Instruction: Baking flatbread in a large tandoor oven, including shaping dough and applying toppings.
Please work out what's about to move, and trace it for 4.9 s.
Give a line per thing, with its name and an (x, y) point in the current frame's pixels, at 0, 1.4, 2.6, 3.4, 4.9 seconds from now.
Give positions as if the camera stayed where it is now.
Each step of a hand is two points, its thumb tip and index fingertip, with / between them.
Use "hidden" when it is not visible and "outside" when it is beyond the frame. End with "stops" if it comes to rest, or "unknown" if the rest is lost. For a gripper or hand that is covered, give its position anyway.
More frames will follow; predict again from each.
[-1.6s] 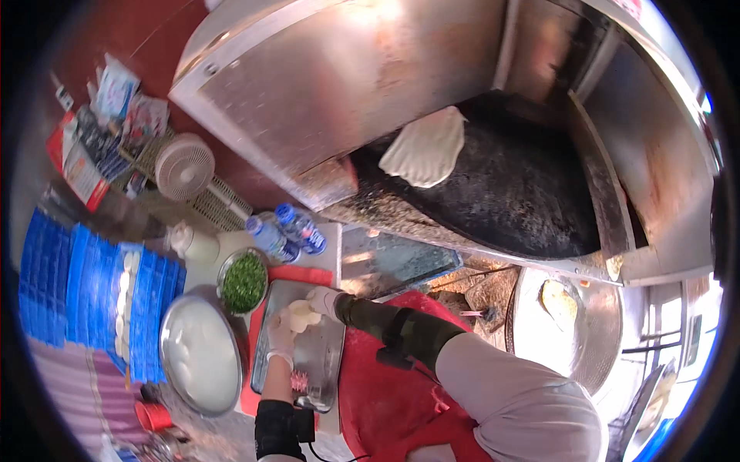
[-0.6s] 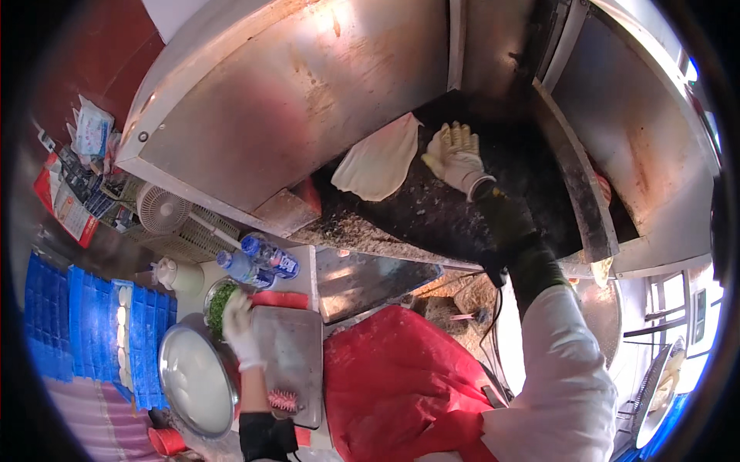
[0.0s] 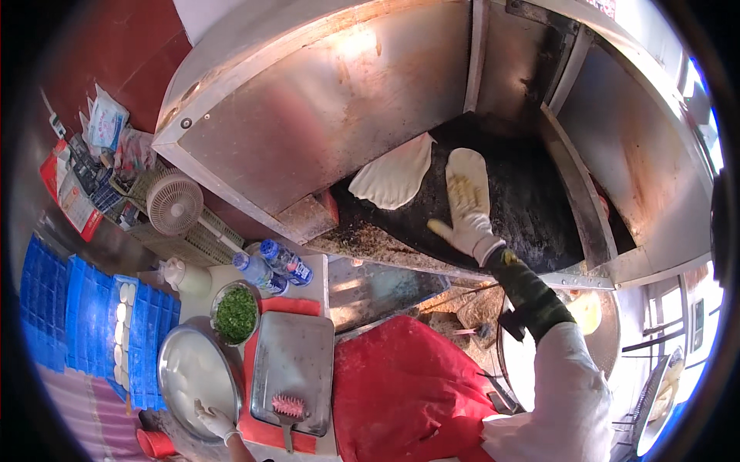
white flatbread dough: (466, 179) (452, 188) (444, 186) (439, 188) (415, 176)
dark blue plastic bottle: (287, 263) (287, 263) (287, 263) (287, 263) (353, 267)
left hand: (209, 412)/(196, 403) (212, 408)/(202, 398) (212, 410)/(204, 400) (215, 408)/(206, 398) (328, 253)/(315, 244)
right hand: (433, 221)/(456, 181) (429, 260)/(456, 214) (374, 248)/(405, 200) (435, 172)/(436, 153) (366, 303)/(382, 242)

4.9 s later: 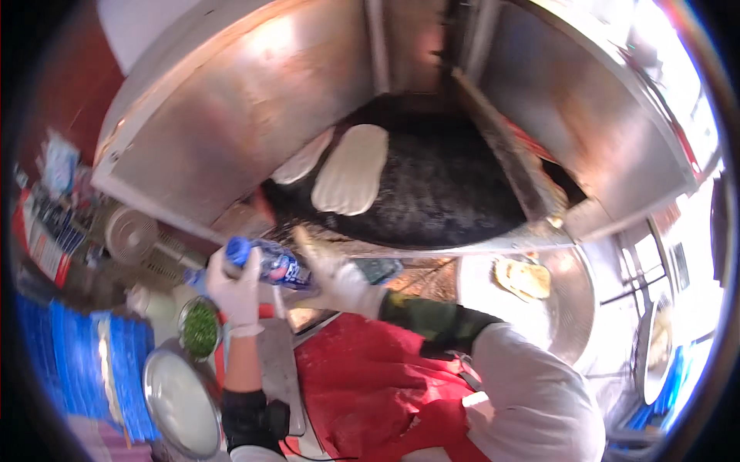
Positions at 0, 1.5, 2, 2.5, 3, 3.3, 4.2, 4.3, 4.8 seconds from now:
white flatbread dough: hidden hidden hidden hidden hidden (179, 410) (257, 353) (264, 345) (269, 357)
dark blue plastic bottle: (273, 263) (373, 162) (361, 146) (239, 275) (234, 273) (226, 275) stops
pink spiked dough roller: hidden (291, 183) (303, 247) (253, 418) stops
left hand: (254, 254)/(242, 248) (292, 240)/(280, 207) (296, 311)/(289, 278) (259, 450)/(235, 437) (198, 428)/(180, 420) (188, 418)/(186, 419) (261, 361)/(259, 354) (265, 355)/(260, 352) (262, 362)/(255, 356)
right hand: (302, 298)/(304, 236) (412, 187)/(403, 139) (391, 179)/(397, 133) (264, 292)/(255, 262) (263, 283)/(258, 259) (290, 284)/(280, 271) (256, 348)/(246, 344) (265, 352)/(250, 341) (272, 351)/(269, 344)

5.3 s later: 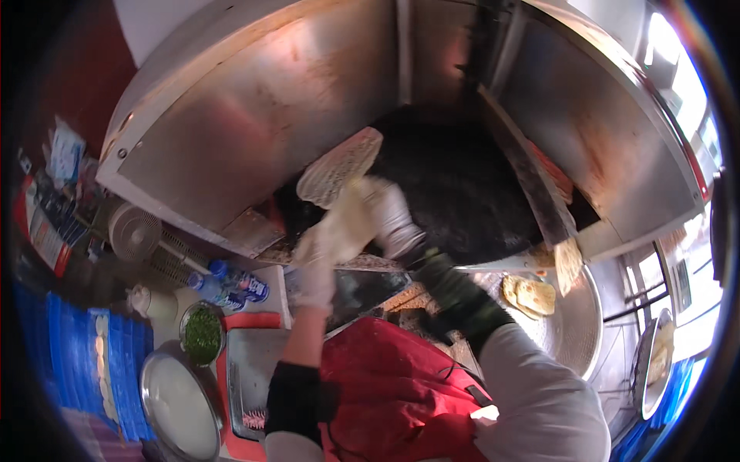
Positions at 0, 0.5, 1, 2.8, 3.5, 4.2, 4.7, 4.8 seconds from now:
white flatbread dough: (347, 222) (393, 170) (402, 168) (384, 181) (383, 187) (378, 183) stops
left hand: (321, 238)/(327, 231) (262, 293)/(265, 279) (193, 435)/(180, 434) (191, 428)/(191, 425) (183, 436)/(183, 429) stops
right hand: (344, 209)/(345, 209) (378, 190)/(394, 156) (373, 193)/(397, 156) (343, 241)/(365, 189) (359, 171)/(382, 143) (341, 261)/(364, 214) (359, 167)/(388, 141) (353, 189)/(381, 156)

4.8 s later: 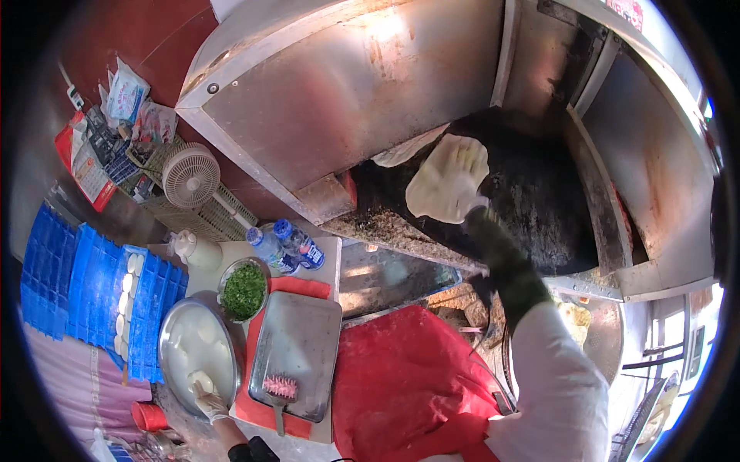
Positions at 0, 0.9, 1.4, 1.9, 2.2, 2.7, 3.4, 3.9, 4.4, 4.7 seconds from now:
white flatbread dough: (446, 179) (437, 177) (421, 163) stops
white flatbread dough: (200, 382) (202, 385) (289, 333) (291, 336) (304, 306) (493, 187) (497, 177) (502, 175) (493, 193) (492, 195)
left hand: (190, 391)/(194, 382) (193, 392)/(197, 383) (294, 335)/(293, 328) (284, 340)/(282, 335) (290, 296)/(295, 293) (460, 211)/(461, 200) (201, 352)/(196, 339) (208, 383)/(203, 378) stops
right hand: (424, 179)/(455, 152) (368, 238)/(402, 194) (311, 323)/(296, 303) (289, 327)/(291, 322) (292, 306)/(293, 303) (496, 178)/(510, 152) (451, 195)/(483, 160) (459, 177)/(484, 147) (416, 262)/(450, 213) (477, 255)/(509, 219)

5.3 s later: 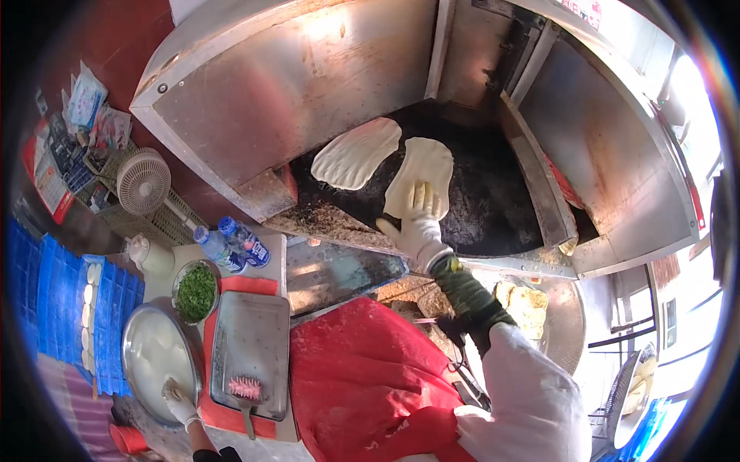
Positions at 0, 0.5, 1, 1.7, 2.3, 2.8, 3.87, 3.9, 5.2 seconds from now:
white flatbread dough: (421, 177) (420, 183) (413, 178) (408, 175) (386, 167) stops
dark blue plastic bottle: (245, 241) (245, 241) (245, 241) (245, 241) (253, 242) (355, 192) (447, 186) (449, 178) (255, 242)
pink spiked dough roller: (245, 390) (245, 390) (245, 390) (245, 390) hidden hidden (239, 374) (240, 359) (240, 381)
left hand: (175, 393)/(170, 384) (175, 399)/(171, 392) (176, 398)/(171, 390) (212, 314)/(207, 304) (253, 235)/(236, 228) (249, 269)/(233, 240) (239, 412)/(228, 402) (239, 404)/(228, 392) (263, 427)/(237, 415)
right hand: (381, 222)/(413, 183) (413, 161)/(432, 135) (365, 247)/(390, 196) (383, 227)/(412, 183) (371, 267)/(385, 216) (361, 218)/(376, 174) (457, 219)/(459, 182) (459, 219)/(462, 182) (262, 263)/(261, 233)

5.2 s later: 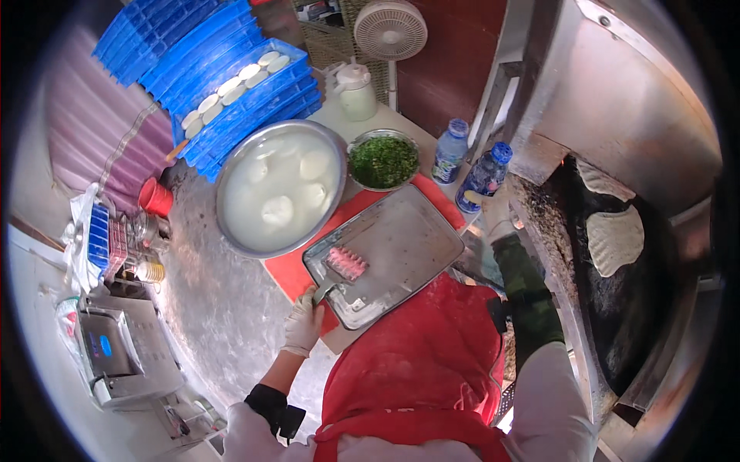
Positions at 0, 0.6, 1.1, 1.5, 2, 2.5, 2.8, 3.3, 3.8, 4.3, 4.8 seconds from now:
white flatbread dough: (276, 210) (276, 210) (276, 210) (276, 210) (276, 210) (276, 210) (280, 208) (288, 203) (397, 248) (389, 252) (594, 260)
dark blue plastic bottle: (483, 178) (467, 172) stops
pink spiked dough roller: (345, 264) (335, 250) (408, 239) (467, 204) (378, 252) (328, 262) stops
rectangular metal tray: (384, 255) (381, 263) (440, 279) (477, 264) (420, 275) (390, 250) (394, 254) (382, 257) stops
left hand: (319, 314)/(308, 286) (320, 298)/(296, 271) (366, 291)/(357, 257) (437, 243)/(433, 229) (347, 294)/(343, 270) (280, 240)/(274, 214) (296, 219)/(291, 202) (289, 202)/(290, 196) (391, 250)/(393, 240) (381, 246)/(379, 243) (580, 250)/(583, 244)
right hand: (468, 197)/(485, 173) (457, 248)/(458, 245) (517, 276)/(514, 275) (520, 293)/(516, 290) (499, 288)/(495, 276) (464, 243)/(460, 238) (476, 257)/(471, 255) (448, 233)/(425, 237) (401, 251)/(401, 224) (400, 247)/(401, 245) (599, 248)/(602, 242)

